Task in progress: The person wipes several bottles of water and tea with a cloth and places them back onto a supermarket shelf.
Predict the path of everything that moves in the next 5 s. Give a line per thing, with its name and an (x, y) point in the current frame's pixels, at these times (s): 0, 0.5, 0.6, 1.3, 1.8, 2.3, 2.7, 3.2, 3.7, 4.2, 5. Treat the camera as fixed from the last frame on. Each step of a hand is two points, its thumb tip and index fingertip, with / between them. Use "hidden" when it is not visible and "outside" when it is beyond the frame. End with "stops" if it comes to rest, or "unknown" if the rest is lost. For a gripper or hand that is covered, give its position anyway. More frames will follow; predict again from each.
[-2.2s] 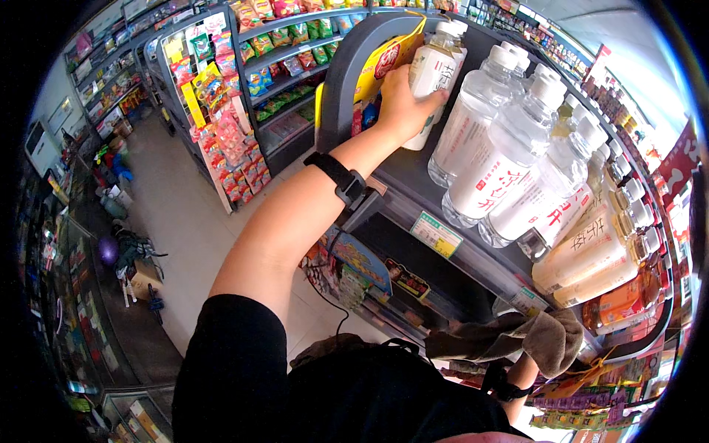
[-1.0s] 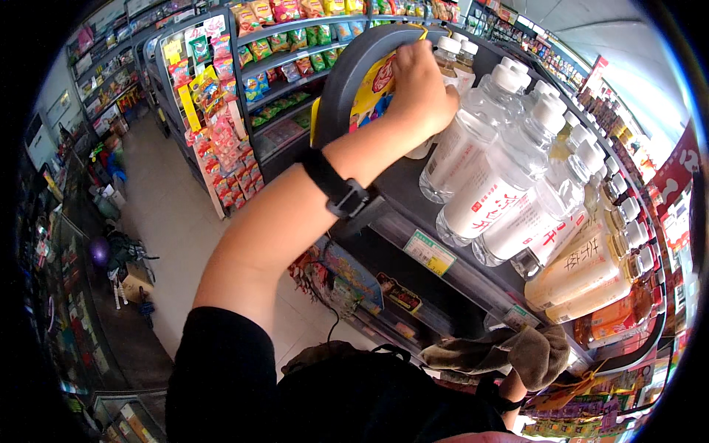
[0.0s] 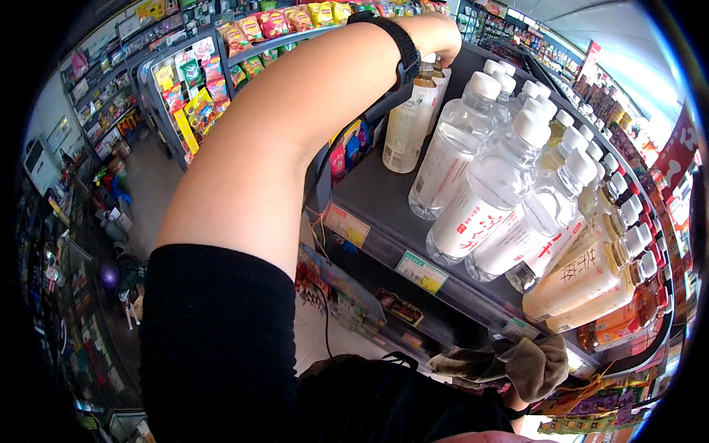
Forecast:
brown-grey cloth: (525, 365) (524, 366) (524, 368) (521, 363) (529, 368) (492, 373) (497, 393) (451, 371) (473, 348) (480, 360) (471, 360)
clear water bottle with white label: (452, 150) (452, 150) (452, 150) (446, 148) (321, 218) (478, 353) (467, 375) (407, 344) (436, 372) (439, 323) (381, 261)
left hand: (442, 69)/(437, 51) (430, 86)/(431, 60) (423, 88)/(425, 65) (460, 149)/(442, 102) (375, 220)/(321, 146) (447, 390)/(471, 334) (448, 398)/(479, 348) (421, 389)/(436, 326) (445, 378)/(444, 362) (439, 332)/(462, 320) (390, 234)/(381, 216)
right hand: (534, 347)/(537, 328) (538, 348)/(538, 330) (538, 349)/(540, 330) (539, 343)/(542, 328) (521, 369)/(542, 345) (470, 372)/(487, 342) (469, 384)/(484, 348) (406, 383)/(436, 331) (446, 345)/(453, 330) (473, 348)/(482, 346) (481, 347)/(485, 349)

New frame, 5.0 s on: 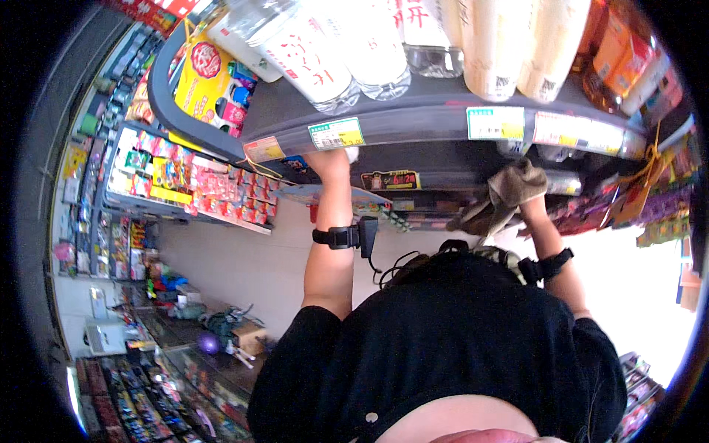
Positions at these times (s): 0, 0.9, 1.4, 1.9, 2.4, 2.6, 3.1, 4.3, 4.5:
clear water bottle with white label: (348, 154) (332, 157) stops
clear water bottle with white label: (301, 55) (290, 49) (251, 170) (464, 193) (396, 149) (398, 150) (391, 144) (417, 151) (417, 152)
left hand: (332, 127)/(314, 120) (269, 78)/(204, 73) (262, 132)/(214, 134) (440, 192)/(452, 172) (409, 145)/(399, 133) (407, 141)/(394, 126) (394, 150)/(385, 131) (432, 105)/(418, 92) (433, 97)/(418, 84)
right hand: (507, 173)/(512, 173) (500, 171)/(500, 171) stops

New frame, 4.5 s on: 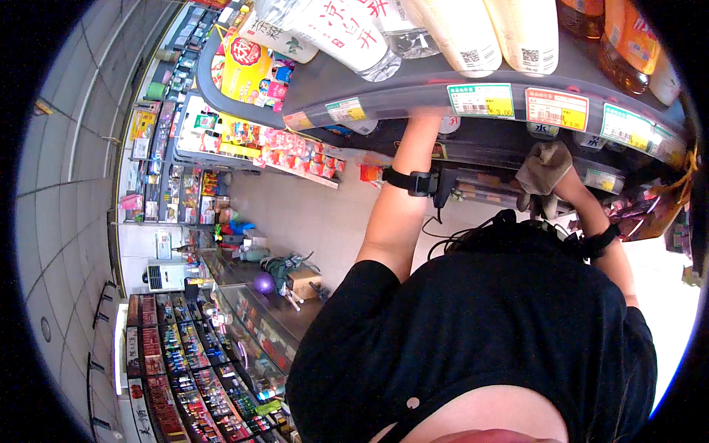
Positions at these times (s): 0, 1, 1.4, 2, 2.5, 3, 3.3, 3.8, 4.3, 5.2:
clear water bottle with white label: (446, 123) (400, 120) (396, 120) (390, 121) stops
clear water bottle with white label: (346, 33) (346, 33) (346, 33) (346, 33) (345, 56) (290, 53) (366, 187) (434, 153) (431, 121) (425, 117)
left hand: (460, 70)/(447, 56) (386, 76)/(373, 70) (404, 90)/(391, 84) (383, 118)/(345, 122) (303, 5)/(247, 13) (300, 33)/(238, 43) (377, 183)/(336, 159) (457, 142)/(451, 114) (389, 87)/(384, 78) (453, 93)/(449, 84)
right hand: (532, 166)/(534, 154) (533, 164)/(539, 165) (537, 167)/(540, 165) (537, 166)/(539, 158) (533, 169)/(538, 165) (527, 170)/(531, 162) (528, 174)/(532, 170) (525, 171)/(530, 170) (524, 178)/(530, 171) (524, 180)/(530, 181)

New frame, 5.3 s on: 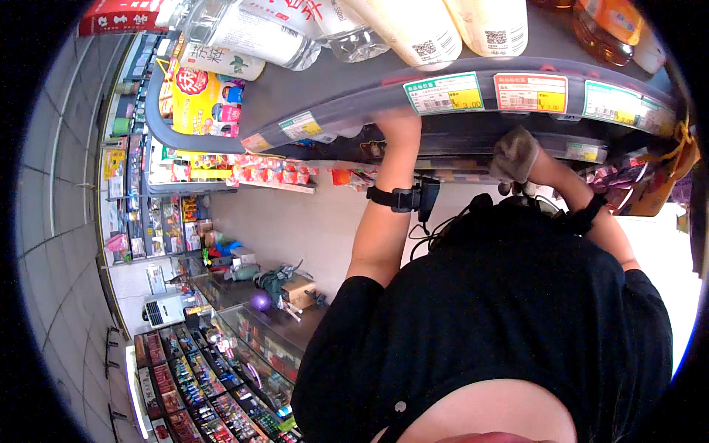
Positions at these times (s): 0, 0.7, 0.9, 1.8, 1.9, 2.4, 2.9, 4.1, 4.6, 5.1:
brown-grey cloth: (514, 156) (512, 159) (513, 159) (526, 156) (520, 152) (527, 149) (518, 150) (518, 150) (519, 155) (519, 158)
clear water bottle with white label: (385, 120) hidden hidden (370, 120) stops
clear water bottle with white label: hidden hidden hidden (187, 50) (187, 50) (236, 41) (190, 167) (417, 122) (445, 103) (430, 102)
left hand: (412, 86)/(404, 77) (383, 92)/(370, 83) (388, 94)/(373, 85) (286, 110)/(254, 118) (248, 58)/(208, 61) (250, 28)/(219, 15) (227, 127)/(181, 147) (424, 100)/(409, 82) (411, 80)/(391, 66) (431, 84)/(416, 75)
right hand: (501, 162)/(509, 160) (498, 159)/(509, 156) (499, 161)/(510, 157) (515, 163)/(516, 158) (515, 159)/(515, 155) (518, 154)/(518, 149) (509, 156)/(511, 147) (508, 155)/(509, 147) (509, 154)/(504, 152) (510, 156)/(508, 154)

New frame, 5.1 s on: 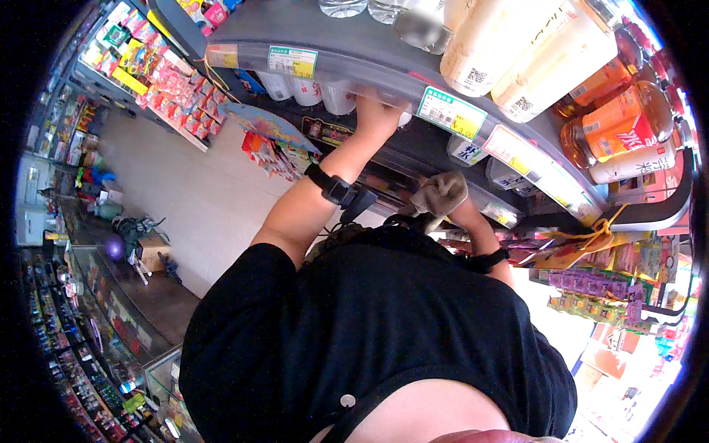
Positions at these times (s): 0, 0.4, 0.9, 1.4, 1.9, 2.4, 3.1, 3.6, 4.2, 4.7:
clear water bottle with white label: (399, 113) (389, 107) (376, 100) stops
clear water bottle with white label: (342, 6) (342, 6) (342, 6) outside (232, 128) (428, 155) (408, 136) (405, 128) (406, 123) (407, 117)
left hand: (408, 100)/(400, 86) (402, 99)/(393, 88) (383, 155)/(387, 140) outside (262, 121)/(185, 51) (403, 167)/(433, 138) (410, 130)/(411, 105) (414, 122)/(408, 96) (445, 115)/(445, 90) (373, 146)/(376, 121)
right hand: (431, 191)/(430, 189) (429, 198)/(434, 189) (427, 195)/(433, 196) (427, 191)/(431, 191) (422, 192)/(428, 187) (422, 188)/(428, 181) (419, 188)/(426, 187) (416, 189)/(420, 185) (425, 187)/(429, 176) (441, 187)/(441, 185)

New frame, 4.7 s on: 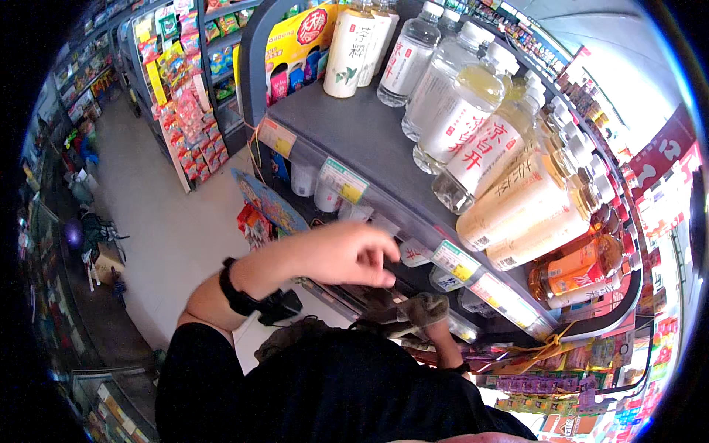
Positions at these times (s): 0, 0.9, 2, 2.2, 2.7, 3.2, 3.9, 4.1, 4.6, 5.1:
brown-grey cloth: (415, 312) (416, 312) (419, 313) (420, 311) (407, 311) (414, 308) (413, 307) (412, 305) (383, 256) (315, 155)
clear water bottle with white label: (408, 58) (402, 75) (458, 133) (422, 122) stops
clear water bottle with white label: hidden hidden (429, 54) (429, 54) (404, 29) hidden hidden hidden hidden hidden
left hand: (390, 280)/(393, 257) (416, 86)/(393, 53) (452, 170)/(431, 112) (434, 103)/(405, 56) (433, 25)/(422, 23) outside (412, 2)/(395, 10) (407, 28)/(391, 31) (324, 273)/(354, 233) (256, 122)/(289, 84)
right hand: (415, 307)/(415, 306) (411, 310)/(417, 306) (411, 307)/(409, 306) (412, 303)/(408, 303) (410, 302)/(408, 297) (408, 304)/(412, 296) (404, 301)/(408, 303) (407, 296)/(411, 296) (360, 249)/(379, 232) (323, 237)/(341, 198)

